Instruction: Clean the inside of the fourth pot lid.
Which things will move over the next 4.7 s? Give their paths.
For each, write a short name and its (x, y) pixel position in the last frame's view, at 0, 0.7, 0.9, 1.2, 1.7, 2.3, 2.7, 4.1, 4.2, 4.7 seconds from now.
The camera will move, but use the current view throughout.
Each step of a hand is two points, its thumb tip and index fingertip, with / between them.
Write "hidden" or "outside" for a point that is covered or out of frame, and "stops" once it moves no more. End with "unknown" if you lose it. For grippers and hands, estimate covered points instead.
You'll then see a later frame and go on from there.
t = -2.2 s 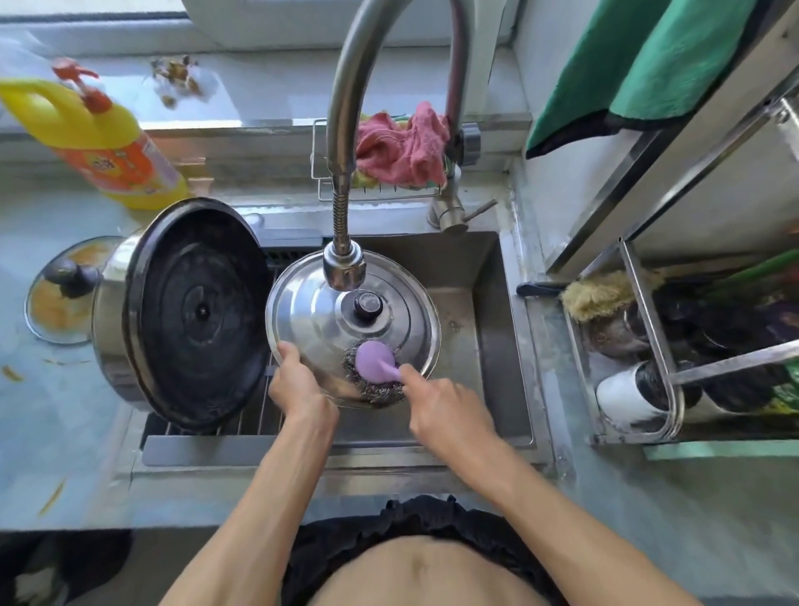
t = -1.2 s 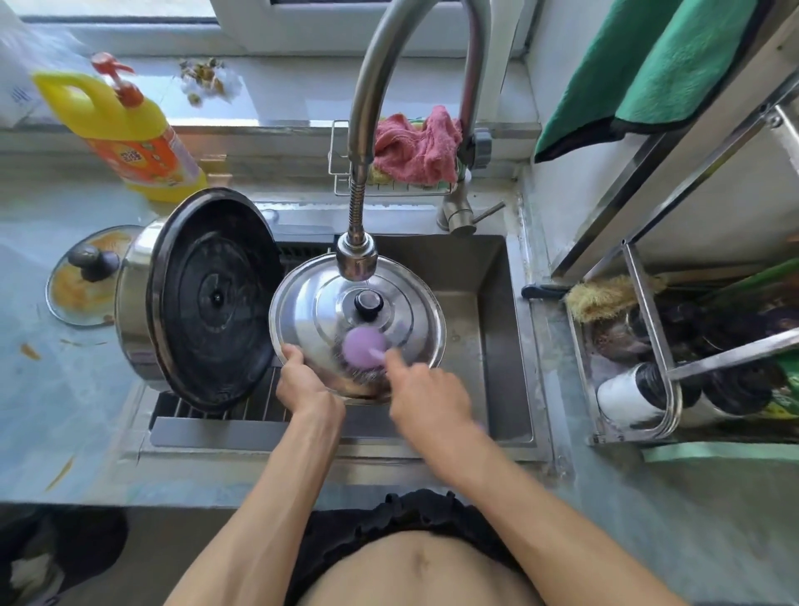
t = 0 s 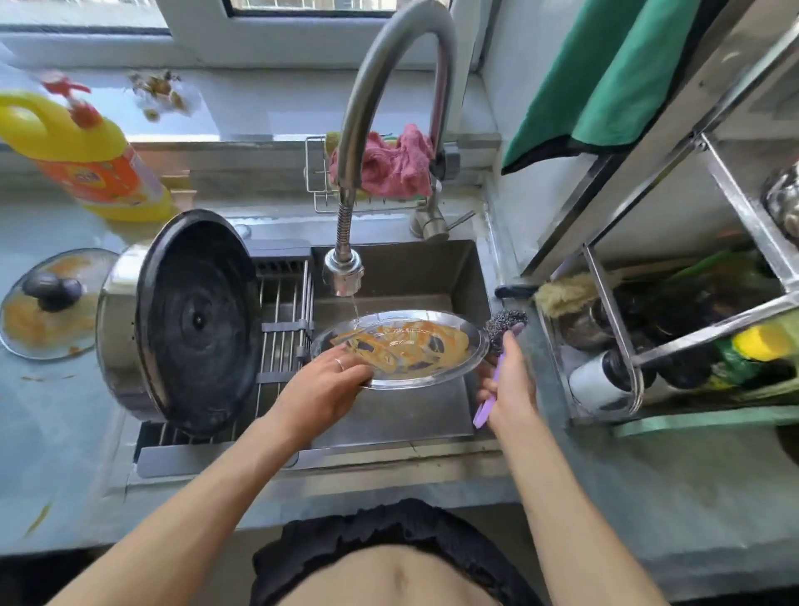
stainless steel pot lid with black knob: (399, 349) (365, 350) (345, 333) (325, 314) (322, 308) (329, 317) (345, 329) (356, 335) (357, 345) (347, 342)
purple-handled steel wool scrubber: (503, 337) (465, 336) (414, 347) (388, 350) (369, 353) (381, 348) (344, 352) (325, 353) (365, 345) (363, 333)
left hand: (368, 367)/(368, 373) (330, 369)/(337, 362) (313, 345)/(319, 334) (302, 329)/(306, 317) (294, 329)/(298, 316) (297, 330)/(305, 321) (304, 333)/(315, 325) (296, 331)/(329, 345) (296, 335)/(330, 344) (296, 336)/(321, 341)
right hand: (502, 329)/(480, 346) (452, 367)/(454, 374) (438, 363)/(427, 364) (412, 371)/(401, 373) (398, 372)/(382, 360) (415, 376)/(397, 347) (391, 377)/(366, 355) (360, 373)/(350, 367) (386, 366)/(375, 351) (389, 356)/(376, 342)

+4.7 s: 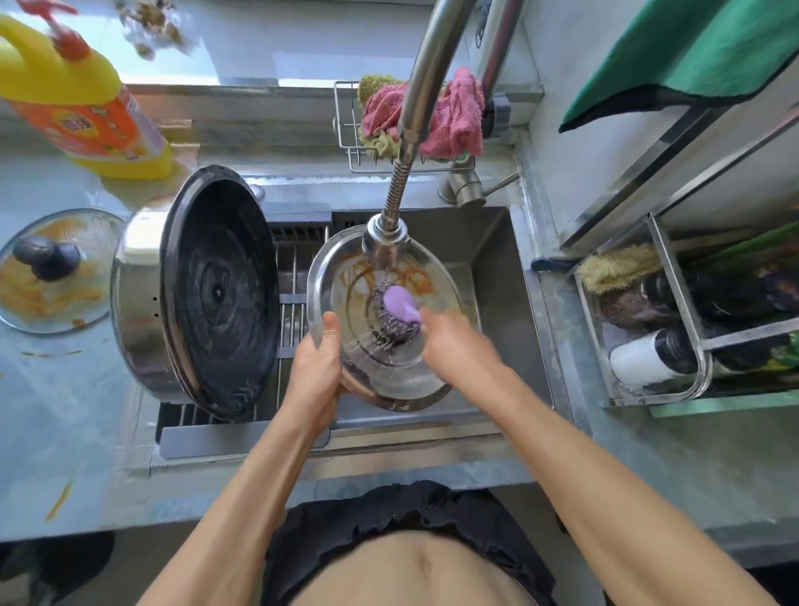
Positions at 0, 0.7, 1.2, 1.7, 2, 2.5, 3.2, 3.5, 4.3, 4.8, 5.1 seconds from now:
stainless steel pot lid with black knob: (386, 317) (389, 324) (390, 325) (416, 343) (409, 339) (397, 338) (406, 344) (413, 352) (388, 327) (376, 315) (373, 308)
purple-handled steel wool scrubber: (401, 307) (421, 298) (435, 290) (407, 293) (408, 282) (430, 281) (415, 283) (389, 290) (389, 302) (396, 323) (417, 311)
left hand: (332, 311)/(357, 316) (341, 307)/(360, 316) (339, 312)/(356, 312) (362, 328)/(375, 329) (363, 328)/(376, 330) (349, 329)/(362, 328) (358, 330)/(371, 332) (360, 341)/(371, 340) (340, 329)/(352, 322) (330, 321)/(341, 318) (329, 322)/(341, 321)
right hand: (430, 334)/(413, 317) (445, 328)/(429, 306) (467, 314)/(449, 293) (442, 321)/(427, 307) (436, 309)/(421, 293) (456, 310)/(438, 285) (438, 314)/(421, 298) (422, 319)/(399, 291) (438, 328)/(414, 303) (436, 347)/(414, 328) (447, 341)/(425, 319)

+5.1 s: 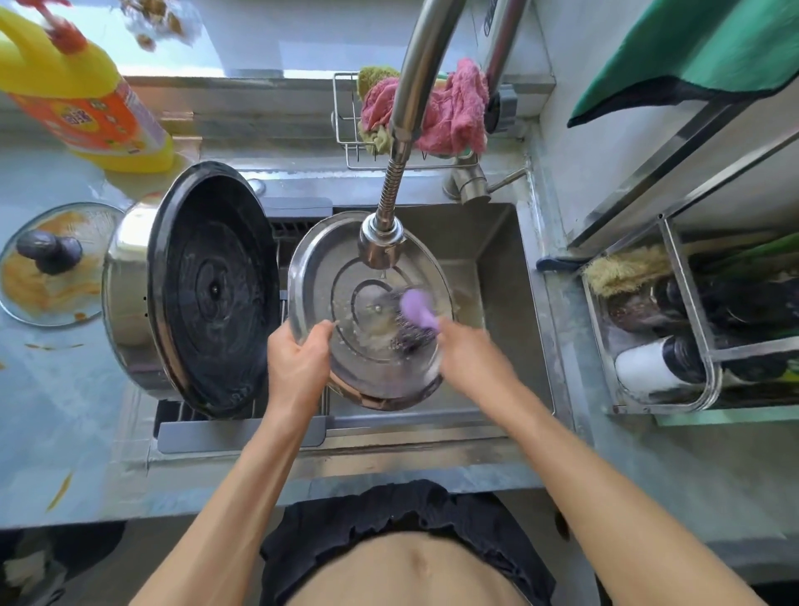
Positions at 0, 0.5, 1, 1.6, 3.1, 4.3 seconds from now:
stainless steel pot lid with black knob: (371, 310) (365, 295) (354, 286) (386, 312) (375, 325) (394, 335)
purple-handled steel wool scrubber: (417, 312) (423, 340) (424, 350) (373, 334) (392, 320) (406, 301)
left hand: (326, 323)/(338, 323) (327, 320)/(336, 310) (319, 319)/(326, 312) (327, 306)/(343, 313) (326, 316)/(335, 319) (344, 319)/(355, 330)
right hand: (447, 344)/(425, 321) (447, 365)/(428, 353) (448, 376)/(435, 364) (411, 357)/(393, 334) (428, 347)/(404, 323) (436, 322)/(420, 306)

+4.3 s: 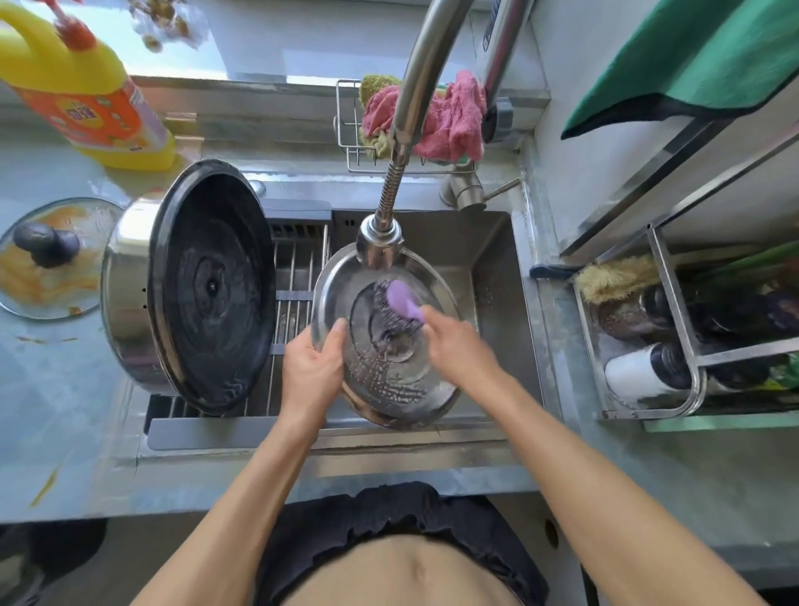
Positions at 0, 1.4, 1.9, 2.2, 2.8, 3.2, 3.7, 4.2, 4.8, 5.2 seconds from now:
stainless steel pot lid with black knob: (388, 335) (398, 335) (383, 320) (358, 295) (368, 288) (359, 290) (392, 306) (398, 305) (432, 329) (398, 326)
purple-handled steel wool scrubber: (401, 302) (389, 279) (450, 263) (445, 323) (455, 347) (424, 357) (508, 316) (503, 331) (533, 270) (486, 261)
left hand: (339, 318)/(349, 329) (364, 323)/(363, 344) (342, 311)/(326, 345) (306, 295)/(315, 314) (356, 335)/(349, 310) (363, 351)/(362, 325) (368, 369)/(377, 347) (378, 359)/(382, 348) (430, 359)/(406, 323) (348, 309)/(361, 307)
right hand: (430, 324)/(414, 308) (422, 298)/(411, 288) (471, 284)/(454, 288) (465, 342)/(448, 331) (483, 376)/(470, 358) (462, 388)/(445, 360) (493, 328)/(489, 347) (456, 354)/(477, 356) (482, 298)/(495, 302) (491, 274)/(477, 303)

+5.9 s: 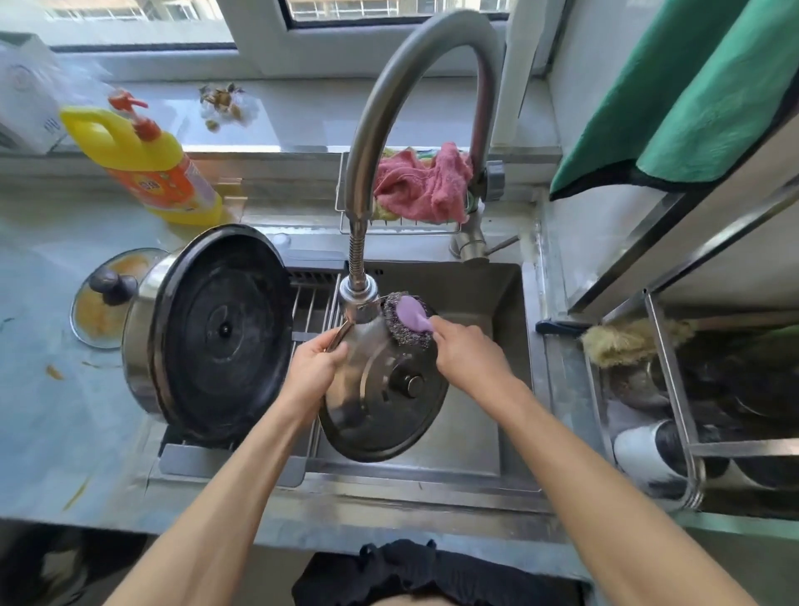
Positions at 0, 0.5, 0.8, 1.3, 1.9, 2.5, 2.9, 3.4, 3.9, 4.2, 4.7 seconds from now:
stainless steel pot lid with black knob: (383, 381) (396, 360) (388, 355) (393, 357) (382, 363) (380, 363) (426, 387) (403, 372) (383, 339) (395, 334) (429, 372)
purple-handled steel wool scrubber: (411, 317) (450, 318) (455, 285) (450, 280) (491, 354) (492, 373) (523, 335) (501, 359) (477, 358) (503, 335) (516, 323)
left hand: (347, 348)/(358, 330) (336, 359)/(343, 342) (344, 343)/(351, 327) (335, 356)/(341, 348) (318, 379)/(328, 369) (330, 370)/(336, 357) (395, 413)/(421, 397) (343, 396)/(350, 357) (332, 377)/(313, 333) (337, 386)/(319, 356) (375, 405)/(378, 402)
right hand: (439, 335)/(429, 327) (487, 307)/(495, 313) (484, 266)/(489, 245) (484, 267)/(484, 265) (478, 370)/(480, 391) (474, 399)/(470, 404) (493, 344)/(498, 363) (473, 404)/(471, 392) (434, 394)/(445, 386) (460, 372)/(470, 366) (499, 369)/(503, 380)

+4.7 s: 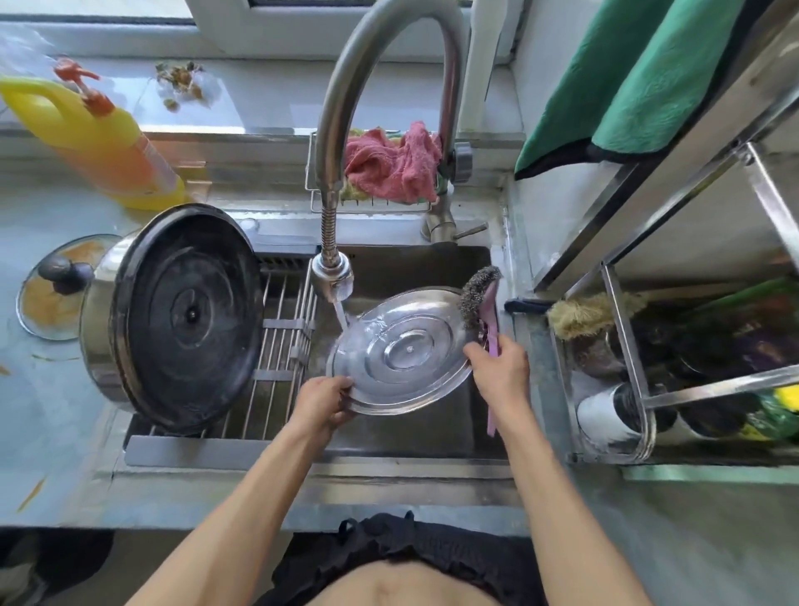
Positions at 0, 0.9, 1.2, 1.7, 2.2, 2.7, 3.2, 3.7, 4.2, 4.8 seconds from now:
stainless steel pot lid with black knob: (402, 351) (351, 342) (356, 334) (379, 329) (384, 339) (382, 349) (373, 345) (353, 340) (357, 352) (363, 344)
purple-handled steel wool scrubber: (484, 300) (456, 344) (461, 340) (487, 319) (486, 314) (483, 313) (481, 313) (486, 322) (478, 321) (474, 322)
left hand: (350, 387)/(353, 383) (303, 367)/(297, 347) (306, 361)/(294, 350) (343, 375)/(330, 355) (364, 393)/(385, 370) (334, 357)/(348, 347) (311, 356)/(331, 348) (291, 353)/(308, 345) (339, 344)/(347, 348) (350, 380)/(361, 376)
right hand: (469, 345)/(474, 355) (417, 368)/(428, 370) (424, 362)/(431, 365) (440, 339)/(449, 344) (440, 337)/(448, 346) (451, 337)/(449, 344) (455, 344)/(450, 352) (461, 352)/(458, 357) (460, 347)/(453, 355) (439, 365)/(448, 358)

